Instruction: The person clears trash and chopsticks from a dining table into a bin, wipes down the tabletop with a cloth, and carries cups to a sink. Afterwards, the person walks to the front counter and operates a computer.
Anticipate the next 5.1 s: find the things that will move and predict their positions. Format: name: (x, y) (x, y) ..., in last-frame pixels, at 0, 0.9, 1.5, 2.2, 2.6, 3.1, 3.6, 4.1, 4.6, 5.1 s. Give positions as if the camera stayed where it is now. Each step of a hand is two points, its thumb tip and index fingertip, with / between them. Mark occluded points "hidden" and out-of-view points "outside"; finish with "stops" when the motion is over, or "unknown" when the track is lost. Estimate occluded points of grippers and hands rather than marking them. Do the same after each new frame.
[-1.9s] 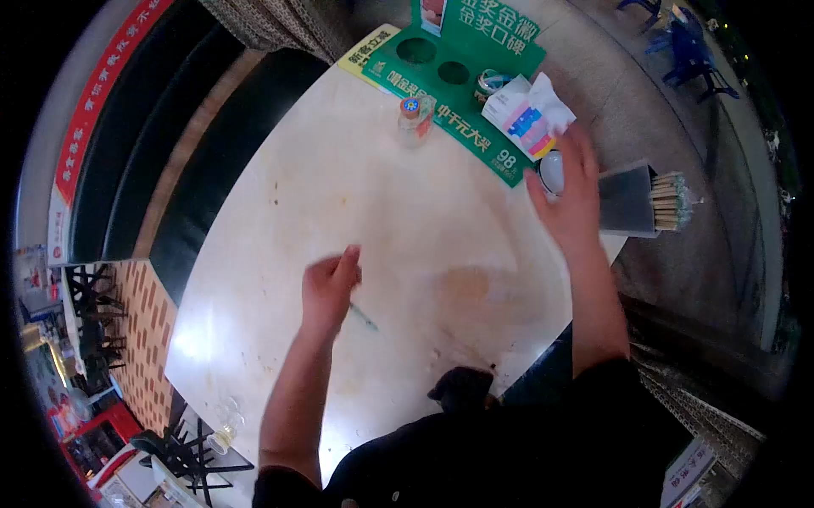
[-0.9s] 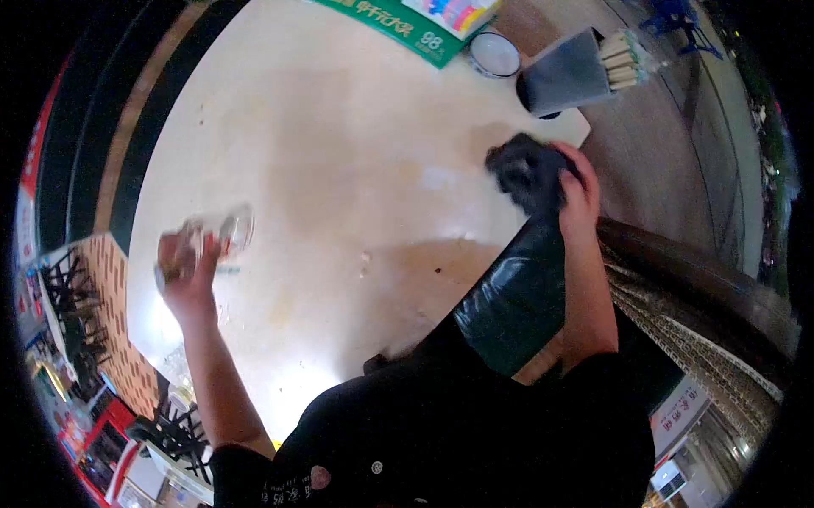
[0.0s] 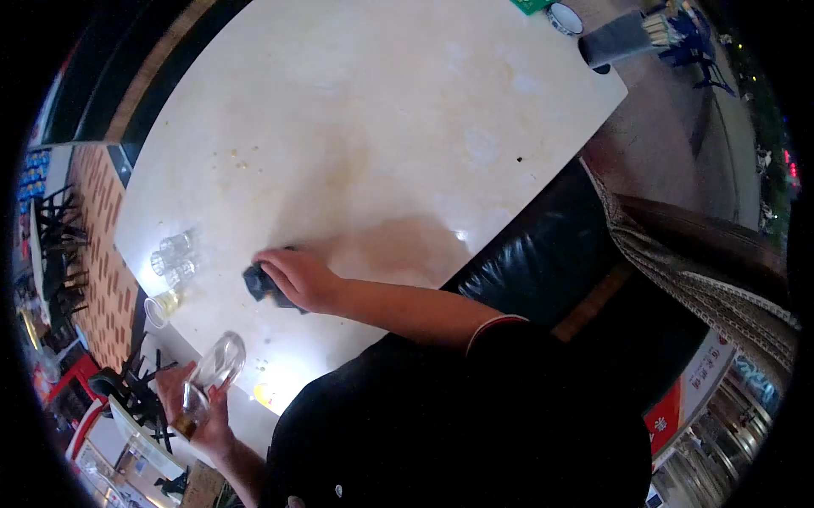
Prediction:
small clear glass liquor bottle: (214, 375) (309, 305) (265, 330) (269, 383) (268, 394) (255, 387) (256, 375) (270, 366) (257, 362) (258, 370)
dark gray and orange cloth: (273, 281) (493, 152) (165, 350) stops
gold bottle cap with blue top: (186, 425) (251, 342) (215, 369) (169, 457) (178, 467) (157, 468) (256, 383) (109, 390) (156, 414) hidden
small white bottle stopper: hidden hidden hidden hidden hidden hidden hidden (303, 345) (308, 337) (246, 384)
left hand: (214, 383)/(190, 368) (318, 332)/(282, 299) (314, 309)/(291, 292) (344, 406)/(330, 347) (348, 395)/(315, 345) (335, 391)/(308, 335) (335, 381)/(304, 317) (345, 377)/(309, 305) (337, 369)/(299, 305) (326, 361)/(294, 304)
right hand: (266, 270)/(259, 261) (487, 200)/(481, 173) (244, 348)/(272, 317) (269, 435)/(223, 386) (289, 434)/(208, 404) (268, 437)/(183, 393) (262, 425)/(147, 389) (198, 337)/(160, 263) (248, 388)/(219, 336) (270, 397)/(218, 372)

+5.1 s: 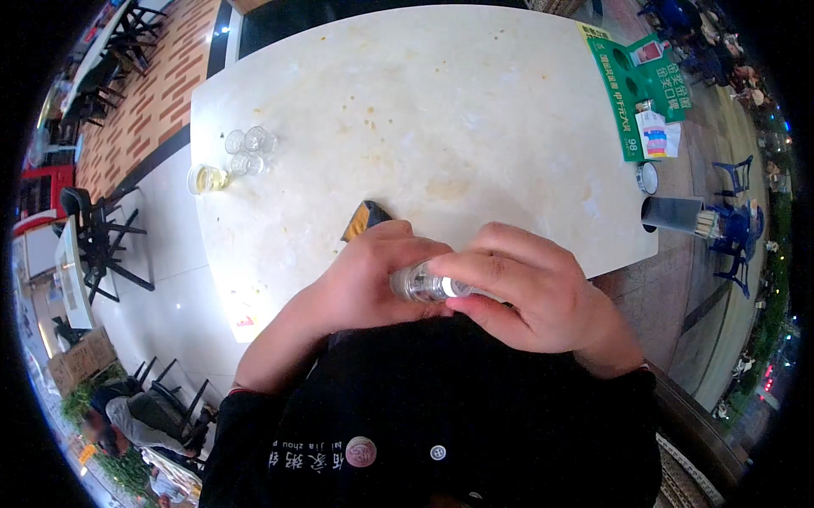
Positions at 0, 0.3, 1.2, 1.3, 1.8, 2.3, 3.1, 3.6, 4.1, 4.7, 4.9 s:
small clear glass liquor bottle: (417, 283) (422, 274) (440, 287) (438, 285) (438, 282) (425, 307) (417, 300) (422, 271) (475, 254) (503, 255) (502, 252)
gold bottle cap with blue top: hidden hidden hidden hidden (507, 291) hidden hidden hidden (500, 199) (519, 205) (525, 208)
small white bottle stopper: (452, 286) (461, 274) (476, 293) (476, 289) (481, 283) (488, 289) (498, 297) (488, 215) (508, 175) (525, 184) (538, 193)
left hand: (435, 307)/(449, 257) (437, 299)/(445, 249) (447, 310)/(463, 266) (443, 313)/(463, 260) (444, 311)/(460, 269) (407, 337)/(425, 315) (394, 322)/(418, 315) (390, 320)/(429, 287) (483, 288)/(478, 269) (516, 283)/(497, 267) (514, 279)/(496, 266)
right hand: (448, 304)/(447, 267) (467, 295)/(458, 258) (468, 321)/(483, 274) (470, 315)/(481, 274) (471, 309)/(475, 272) (494, 321)/(467, 299) (505, 303)/(481, 290) (494, 210)/(475, 209) (509, 176)/(501, 166) (516, 190)/(527, 176) (529, 201)/(535, 184)

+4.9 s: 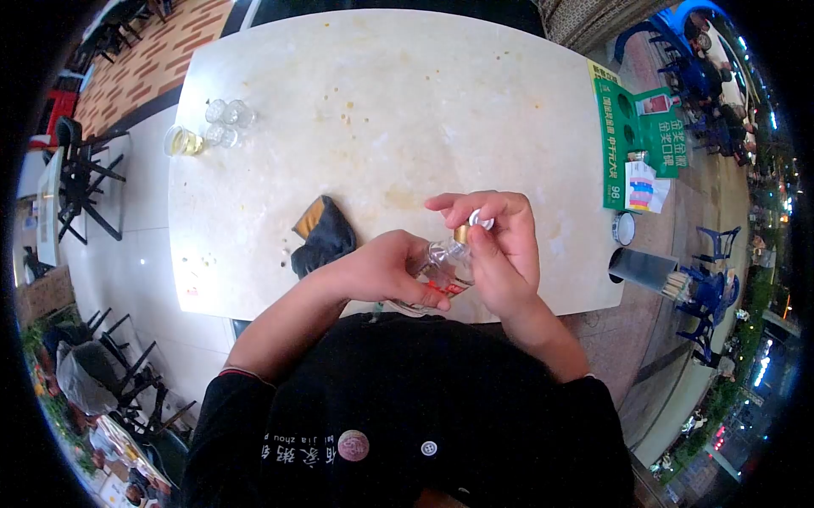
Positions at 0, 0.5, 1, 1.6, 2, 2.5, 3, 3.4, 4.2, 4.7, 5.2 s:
small clear glass liquor bottle: (439, 276) (420, 251) (176, 272) (178, 180) (222, 191) hidden hidden hidden hidden hidden hidden
dark gray and orange cloth: (324, 236) (324, 236) (324, 236) (324, 236) (324, 236) (324, 236) (324, 236) (324, 236) (273, 261) (451, 231) (518, 258)
gold bottle cap with blue top: (463, 234) (429, 217) (164, 239) (167, 186) (219, 187) hidden hidden hidden hidden hidden hidden
small white bottle stopper: (481, 221) (446, 213) (326, 168) hidden hidden hidden hidden hidden hidden hidden hidden
left hand: (444, 307)/(431, 288) (428, 285)/(412, 265) (183, 290)/(191, 261) (179, 176)/(179, 174) (223, 192)/(221, 189) (166, 202)/(171, 198) (171, 215)/(185, 212) (181, 173)/(184, 178) (267, 272)/(282, 253) (397, 213)/(368, 201) (463, 164)/(455, 174)
right hand: (470, 227)/(479, 211) (442, 214)/(425, 194) (319, 171)/(320, 154) (192, 235)/(193, 236) (188, 238)/(186, 229) (168, 223)/(172, 219) (175, 231)/(176, 223) (234, 201)/(236, 188) (281, 242)/(283, 232) (546, 219)/(543, 207) (606, 241)/(611, 242)

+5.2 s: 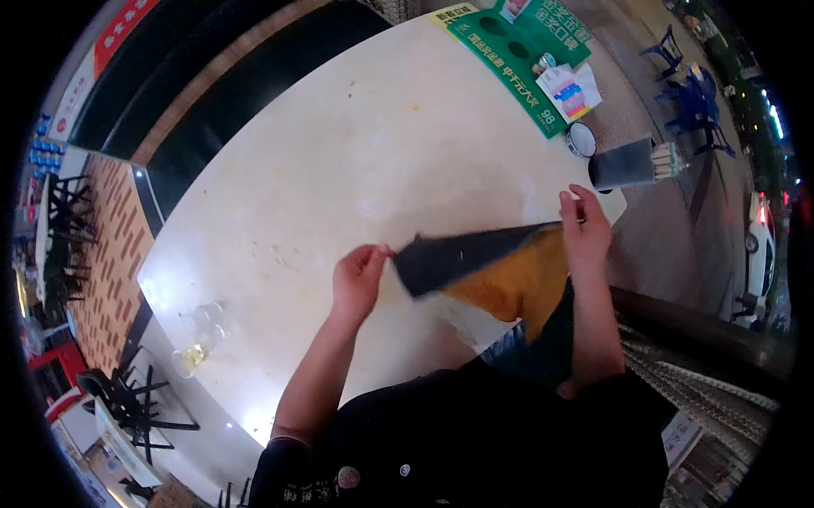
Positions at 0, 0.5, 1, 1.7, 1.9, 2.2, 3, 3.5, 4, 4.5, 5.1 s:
dark gray and orange cloth: (496, 269) (455, 139) (235, 198) (461, 191) (427, 170) (356, 65) (511, 135) (557, 245) (353, 395) (307, 369) (307, 369)
left hand: (384, 246)/(386, 253) (380, 281)/(376, 278) (388, 289)/(384, 278) (380, 274)/(375, 275) (380, 276)/(376, 277) (382, 277)/(378, 278) (380, 270)/(374, 277) (381, 265)/(377, 272) (305, 416)/(298, 416) (209, 409)/(207, 401) (195, 369)/(195, 348)
right hand: (563, 199)/(571, 191) (423, 138)/(439, 107) (215, 240)/(204, 218) (445, 226)/(453, 189) (413, 185)/(421, 137) (310, 82)/(317, 57) (499, 141)/(507, 123) (539, 252)/(559, 239) (335, 410)/(335, 390) (339, 353)/(349, 336) (238, 360)/(230, 345)

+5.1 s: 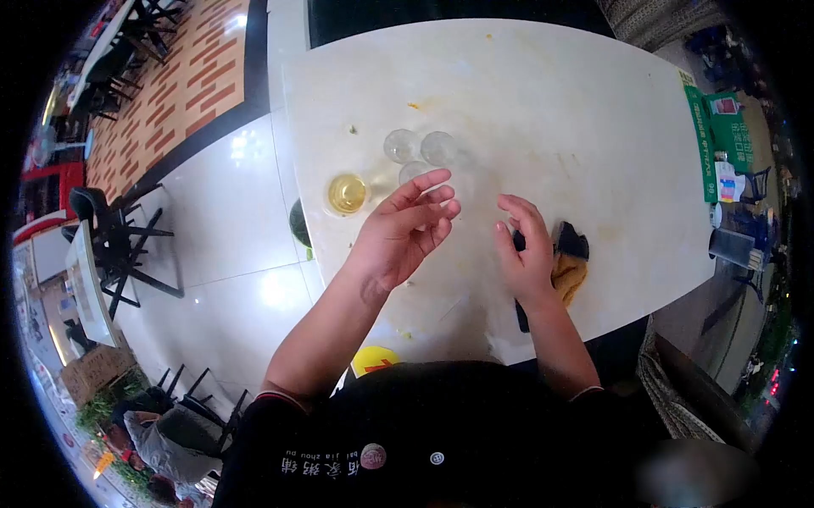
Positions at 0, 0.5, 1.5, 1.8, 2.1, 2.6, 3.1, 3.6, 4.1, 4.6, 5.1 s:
dark gray and orange cloth: (557, 267) (557, 267) (557, 267) (557, 267) (551, 269) (630, 255) (590, 167) (484, 109) (613, 140) (661, 160) (626, 72)
bunch of three small clear glasses: (418, 152) (418, 152) (420, 156) (417, 153) (408, 156) (410, 145) (200, 249) (215, 308) hidden hidden hidden
left hand: (437, 203)/(443, 176) (454, 207)/(464, 224) (412, 174)/(419, 156) (414, 170)/(429, 158) (412, 168)/(424, 160) (407, 151)/(423, 142) (186, 263)/(184, 241) (209, 318)/(201, 309) unknown
right hand: (500, 225)/(506, 201) (524, 264)/(523, 244) (560, 256)/(561, 241) (565, 281)/(565, 269) (549, 291)/(563, 269) (639, 265)/(645, 255) (573, 177)/(588, 154) (513, 94)/(503, 102) unknown

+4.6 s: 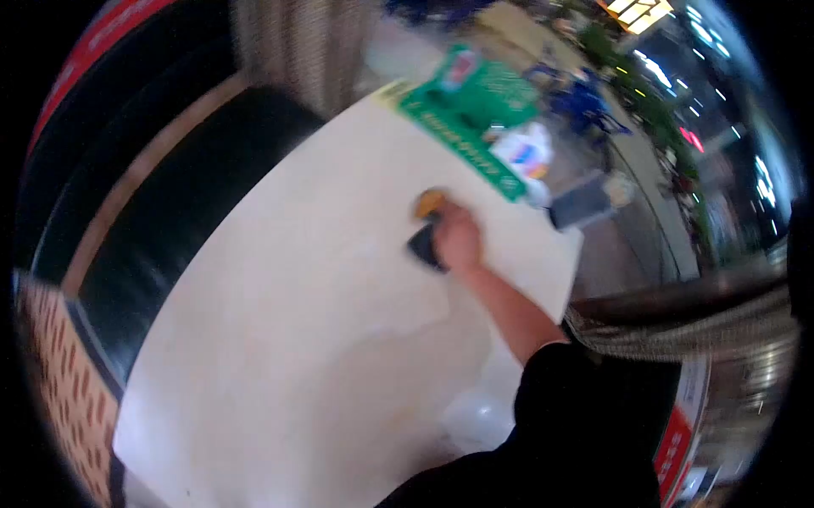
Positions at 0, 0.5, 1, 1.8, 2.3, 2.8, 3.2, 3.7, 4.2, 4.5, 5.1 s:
dark gray and orange cloth: (432, 230) (314, 183) (152, 452) (198, 457) (184, 468) outside (215, 431) (208, 479) outside outside outside
plastic cup of yellow drink: outside outside outside outside outside outside outside outside outside outside (150, 473)
left hand: (224, 507)/(221, 506) outside outside outside outside outside outside outside outside outside outside
right hand: (442, 222)/(442, 210) (299, 160)/(297, 140) (144, 443)/(129, 440) (160, 415)/(160, 420) (189, 462)/(153, 435) outside (224, 421)/(198, 398) (214, 465)/(200, 459) (254, 501)/(227, 488) outside (157, 493)/(126, 468)

